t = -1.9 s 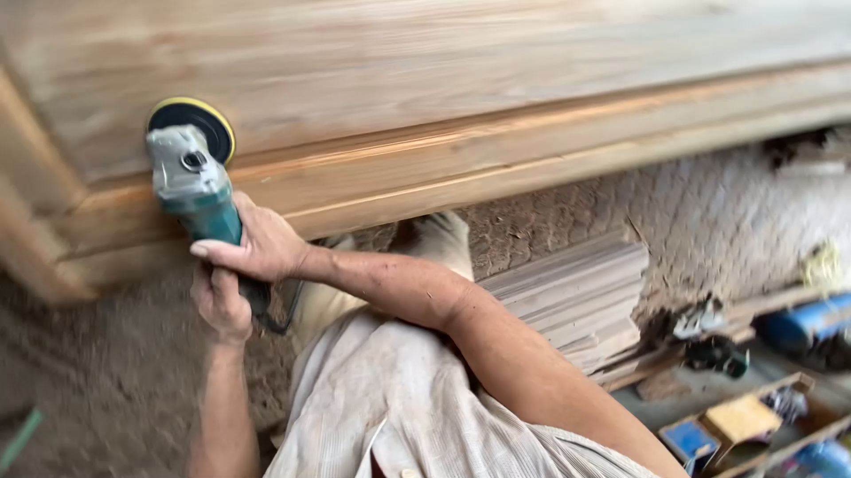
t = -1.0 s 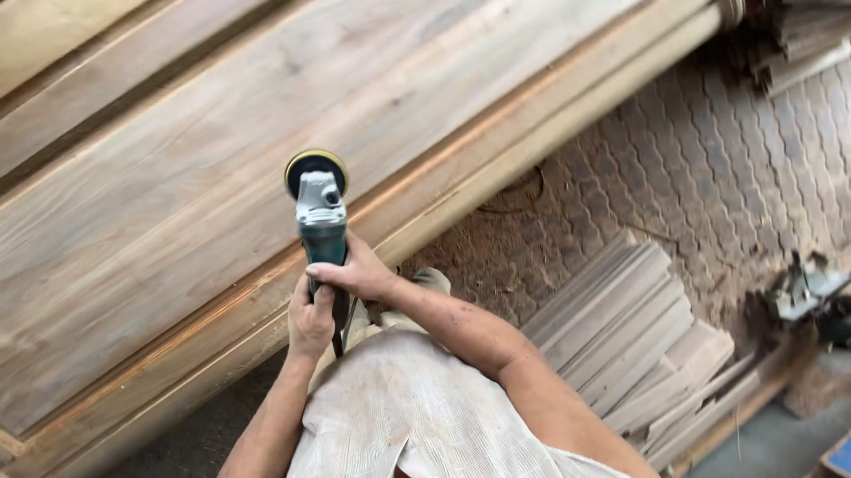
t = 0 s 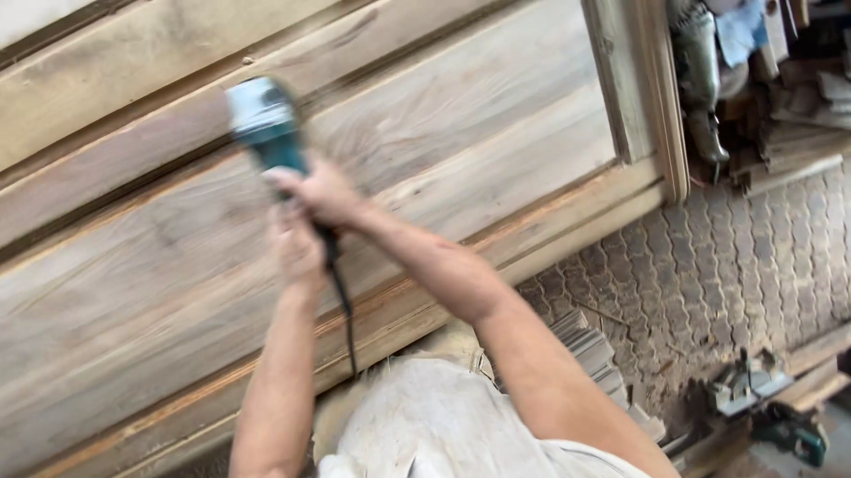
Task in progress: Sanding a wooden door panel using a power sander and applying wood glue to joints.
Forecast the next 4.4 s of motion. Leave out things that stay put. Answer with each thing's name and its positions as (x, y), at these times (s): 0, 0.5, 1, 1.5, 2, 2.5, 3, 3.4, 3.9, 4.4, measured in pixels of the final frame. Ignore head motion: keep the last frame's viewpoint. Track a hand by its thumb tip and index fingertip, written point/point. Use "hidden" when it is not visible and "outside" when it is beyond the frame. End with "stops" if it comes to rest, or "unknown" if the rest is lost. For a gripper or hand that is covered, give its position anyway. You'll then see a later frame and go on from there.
teal power sander with yellow-rimmed disc: (274, 143) (292, 120) (198, 179) outside (405, 62) outside (350, 113) (384, 94) outside (611, 33)
left hand: (294, 205)/(304, 200) (316, 176)/(321, 175) (222, 227)/(238, 212) (519, 53)/(512, 55) (435, 111)/(433, 110) (577, 38)/(551, 39) (378, 157)/(381, 157) (409, 136)/(416, 142) (577, 21)/(563, 48) (585, 85)/(569, 89)
right hand: (259, 177)/(271, 167) (289, 174)/(280, 147) (189, 212)/(212, 202) (496, 26)/(488, 50) (401, 99)/(394, 83) (559, 3)/(540, 24) (341, 142)/(344, 134) (369, 118)/(377, 120) outside/(550, 4) (613, 30)/(605, 21)

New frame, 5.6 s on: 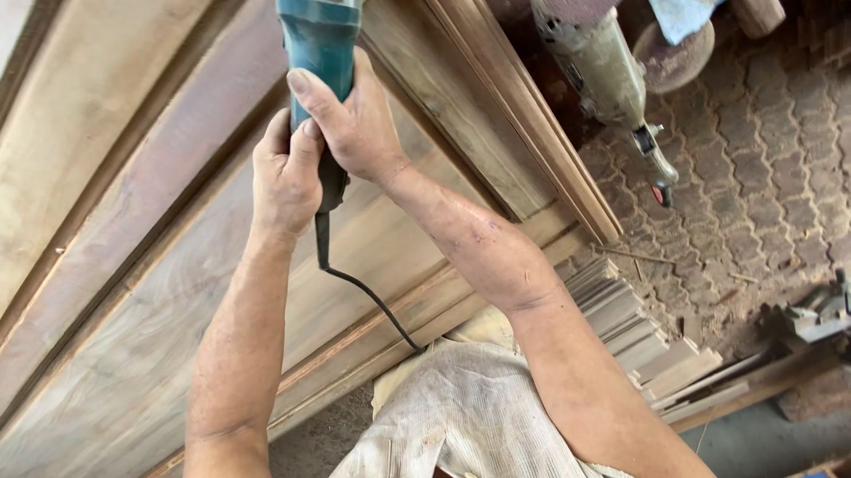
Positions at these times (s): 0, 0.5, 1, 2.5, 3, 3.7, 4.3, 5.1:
teal power sander with yellow-rimmed disc: (320, 40) (457, 196) (471, 217) (397, 169) (488, 266) (483, 271) (306, 44) (483, 232)
left hand: (314, 125)/(325, 128) (432, 256)/(425, 255) (446, 268)/(433, 257) (361, 221)/(350, 224) (457, 308)/(447, 304) (448, 314)/(444, 308) (296, 125)/(311, 122) (460, 283)/(455, 284)
right hand: (298, 89)/(310, 63) (434, 225)/(439, 201) (437, 232)/(448, 202) (367, 190)/(377, 172) (457, 276)/(472, 250) (459, 291)/(466, 273) (282, 98)/(292, 64) (456, 262)/(467, 240)

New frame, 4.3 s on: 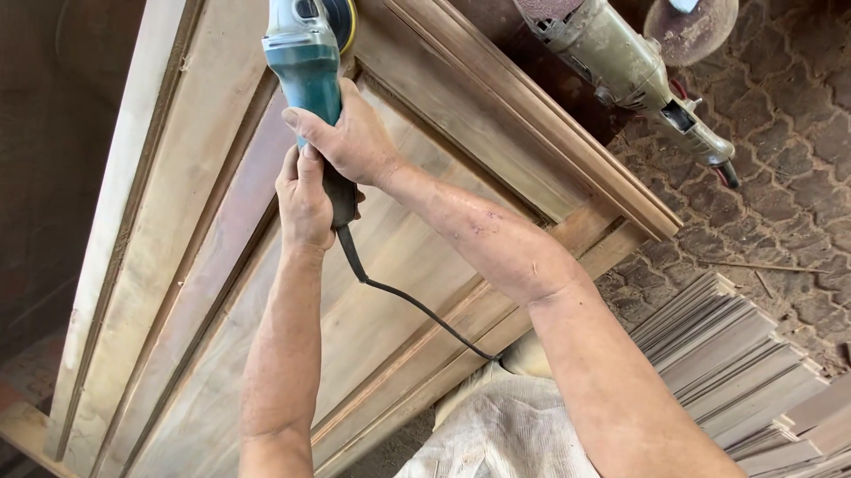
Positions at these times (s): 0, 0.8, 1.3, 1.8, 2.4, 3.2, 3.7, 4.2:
teal power sander with yellow-rimmed disc: (311, 80) (502, 227) (574, 290) (553, 289) (497, 243) (331, 120) (322, 92) (323, 65)
left hand: (307, 144)/(328, 144) (485, 281)/(483, 284) (551, 336)/(540, 338) (526, 333)/(522, 330) (475, 292)/(467, 298) (337, 185)/(345, 190) (344, 159)/(354, 161) (352, 138)/(364, 143)
right hand: (292, 122)/(307, 99) (474, 258)/(487, 237) (545, 309)/(555, 290) (526, 303)/(539, 285) (471, 268)/(487, 244) (304, 157)/(323, 145) (314, 133)/(334, 116) (318, 107)/(334, 86)

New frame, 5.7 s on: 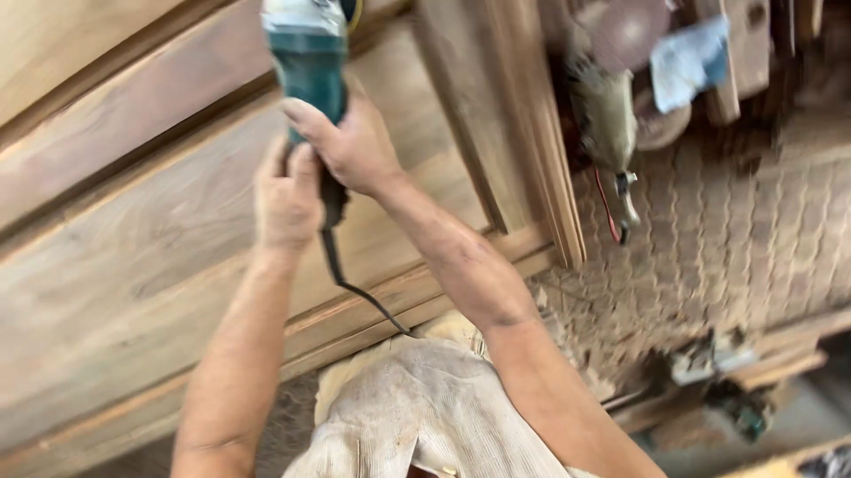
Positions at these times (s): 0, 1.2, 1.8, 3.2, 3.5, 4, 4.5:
teal power sander with yellow-rimmed disc: (312, 73) (459, 314) (381, 359) (425, 341) (518, 311) (371, 352) (430, 325)
left hand: (311, 150)/(317, 140) (435, 361)/(425, 338) (384, 397)/(383, 384) (441, 388)/(443, 377) (526, 362)/(515, 329) (375, 404)/(371, 388) (422, 368)/(416, 359)
right hand: (292, 114)/(308, 92) (440, 330)/(445, 313) (370, 392)/(376, 364) (419, 354)/(423, 333) (518, 318)/(510, 311) (362, 380)/(377, 350) (414, 362)/(424, 327)

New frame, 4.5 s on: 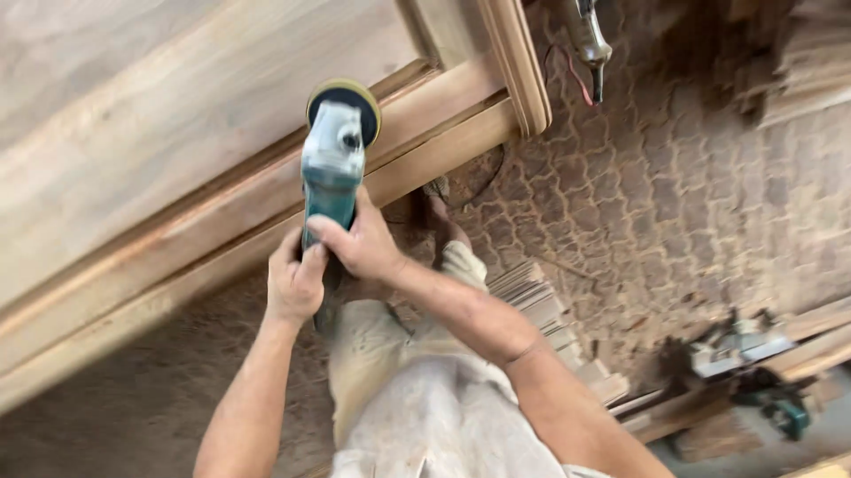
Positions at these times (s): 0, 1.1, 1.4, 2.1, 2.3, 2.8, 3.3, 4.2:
teal power sander with yellow-rimmed disc: (332, 186) (345, 4) (396, 100) (386, 71) (403, 107) (443, 91) (457, 148) (103, 347)
left hand: (323, 244)/(322, 242) (288, 59)/(284, 62) (358, 133)/(338, 130) (341, 112)/(320, 116) (365, 145)/(351, 151) (429, 150)/(424, 164) (457, 206)/(444, 207) (129, 386)/(149, 371)
right hand: (304, 222)/(326, 191) outside (367, 97)/(374, 85) (347, 73)/(374, 58) (368, 120)/(389, 106) (415, 121)/(427, 96) (425, 174)/(437, 166) (92, 378)/(132, 332)

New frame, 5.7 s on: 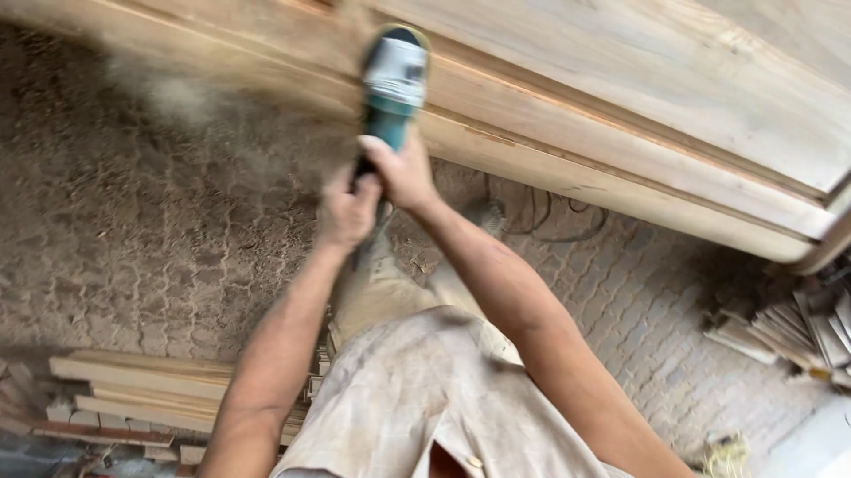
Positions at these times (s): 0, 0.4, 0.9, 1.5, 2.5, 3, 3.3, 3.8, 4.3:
teal power sander with yellow-rimmed disc: (387, 117) (452, 141) (744, 221) (632, 206) (405, 156) (685, 210) (572, 163) (182, 45) (293, 91)
left hand: (383, 170)/(387, 168) (435, 189)/(426, 198) (742, 256)/(716, 237) (618, 244)/(598, 220) (395, 208)/(393, 209) (660, 239)/(641, 217) (548, 201)/(534, 186) (142, 90)/(181, 112) (263, 136)/(272, 133)
right hand: (355, 134)/(371, 123) (425, 152)/(438, 146) (724, 225)/(715, 222) (618, 209)/(612, 211) (379, 172)/(398, 158) (693, 210)/(661, 221) (561, 168)/(555, 172) (148, 64)/(183, 64) (273, 108)/(293, 110)

